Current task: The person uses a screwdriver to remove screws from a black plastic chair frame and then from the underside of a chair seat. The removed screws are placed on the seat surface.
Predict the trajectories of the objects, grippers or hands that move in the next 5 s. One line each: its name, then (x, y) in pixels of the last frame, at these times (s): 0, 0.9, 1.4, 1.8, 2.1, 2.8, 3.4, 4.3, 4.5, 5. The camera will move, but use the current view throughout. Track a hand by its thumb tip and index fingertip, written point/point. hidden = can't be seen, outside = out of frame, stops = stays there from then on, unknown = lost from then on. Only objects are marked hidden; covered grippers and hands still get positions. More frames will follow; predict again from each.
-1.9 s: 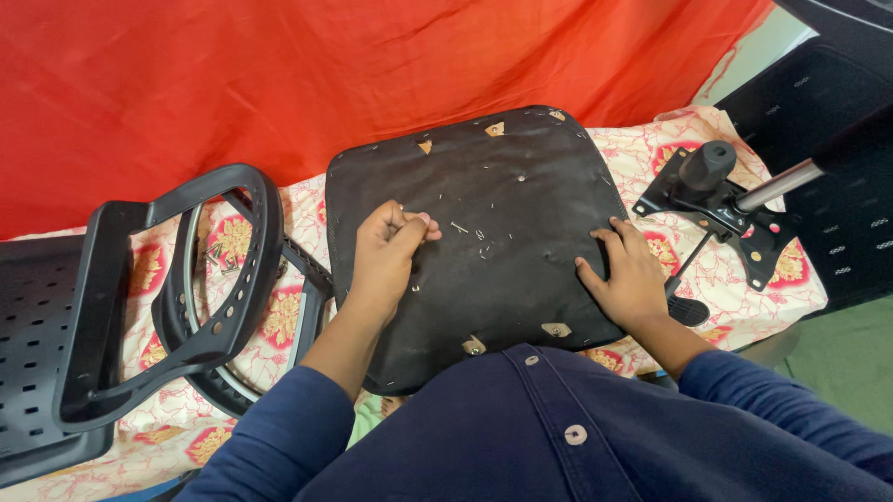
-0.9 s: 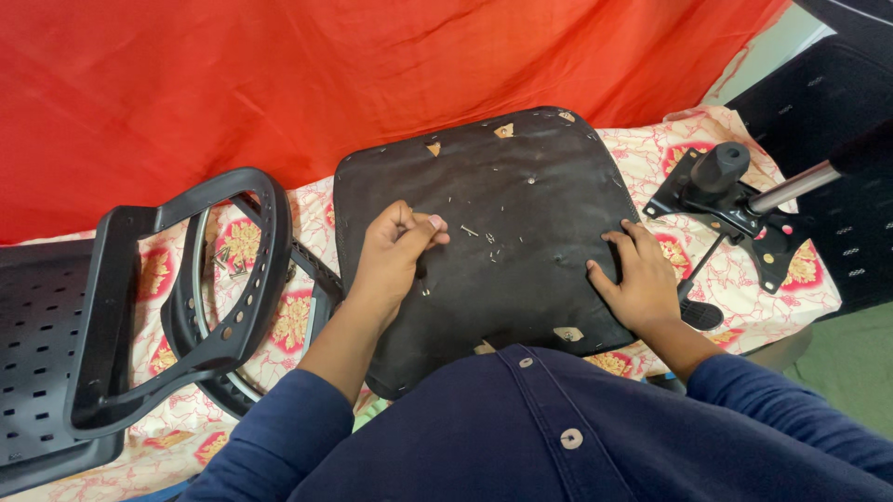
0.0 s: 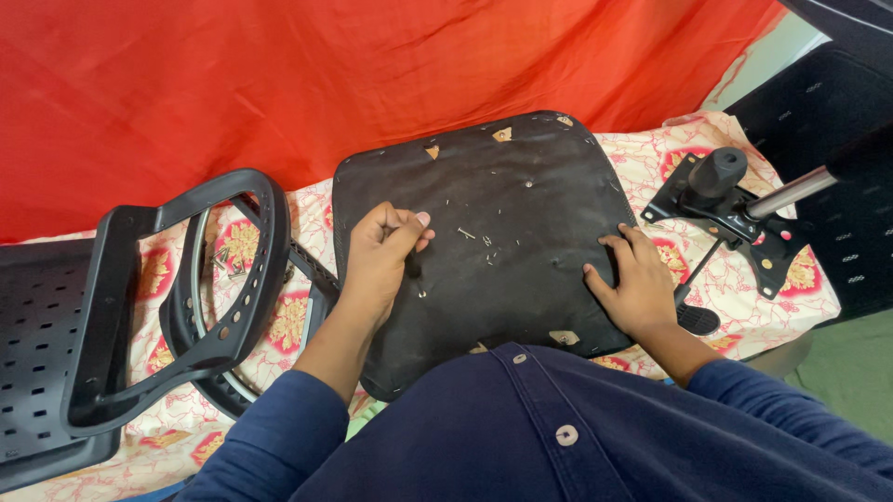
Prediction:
left hand: (422, 218)/(402, 238) (405, 209)/(416, 238) (418, 212)/(424, 241) (432, 219)/(432, 246) (423, 207)/(427, 233) (411, 216)/(428, 239) (406, 221)/(426, 245) (395, 216)/(410, 245) (385, 215)/(408, 237) (393, 209)/(412, 234)
right hand: (587, 270)/(605, 239) (586, 270)/(603, 227) (589, 270)/(606, 229) (591, 271)/(606, 230) (592, 270)/(607, 230) (592, 264)/(608, 225) (568, 253)/(597, 227) (625, 328)/(635, 316) (631, 339)/(633, 323) (619, 325)/(630, 308)

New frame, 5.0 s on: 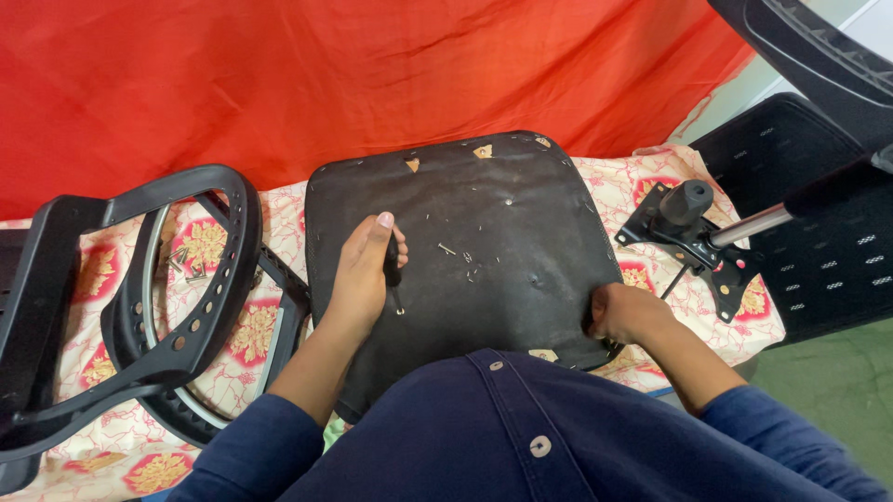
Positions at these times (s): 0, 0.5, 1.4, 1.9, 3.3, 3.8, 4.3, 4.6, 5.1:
black-handled screwdriver: (392, 265) (400, 276) (398, 290) (384, 276) (390, 281) (395, 271) (397, 282) (394, 271) (401, 273)
left hand: (384, 215)/(401, 241) (418, 228)/(399, 240) (415, 262)/(398, 271) (370, 238)/(399, 249) (394, 237)/(376, 262) (413, 237)/(406, 258) (414, 241)/(388, 260) (412, 234)/(406, 252) (404, 225)/(415, 262)
right hand: (593, 338)/(603, 322) (553, 277)/(568, 240) stops

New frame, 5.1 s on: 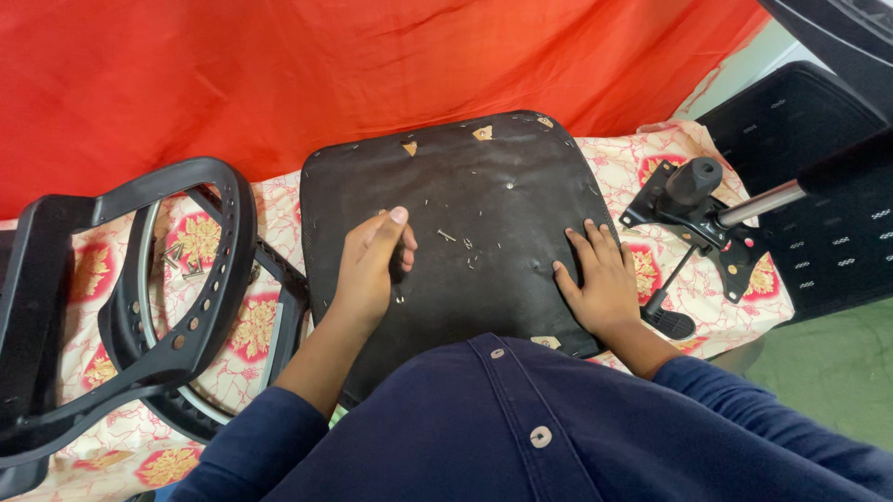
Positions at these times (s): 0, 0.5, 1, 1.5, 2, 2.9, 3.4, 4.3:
left hand: (397, 212)/(410, 250) (398, 219)/(405, 241) (379, 212)/(382, 238) (395, 221)/(387, 245) (369, 200)/(386, 230) (397, 204)/(390, 234) (390, 209)/(383, 231) (376, 213)/(382, 234)

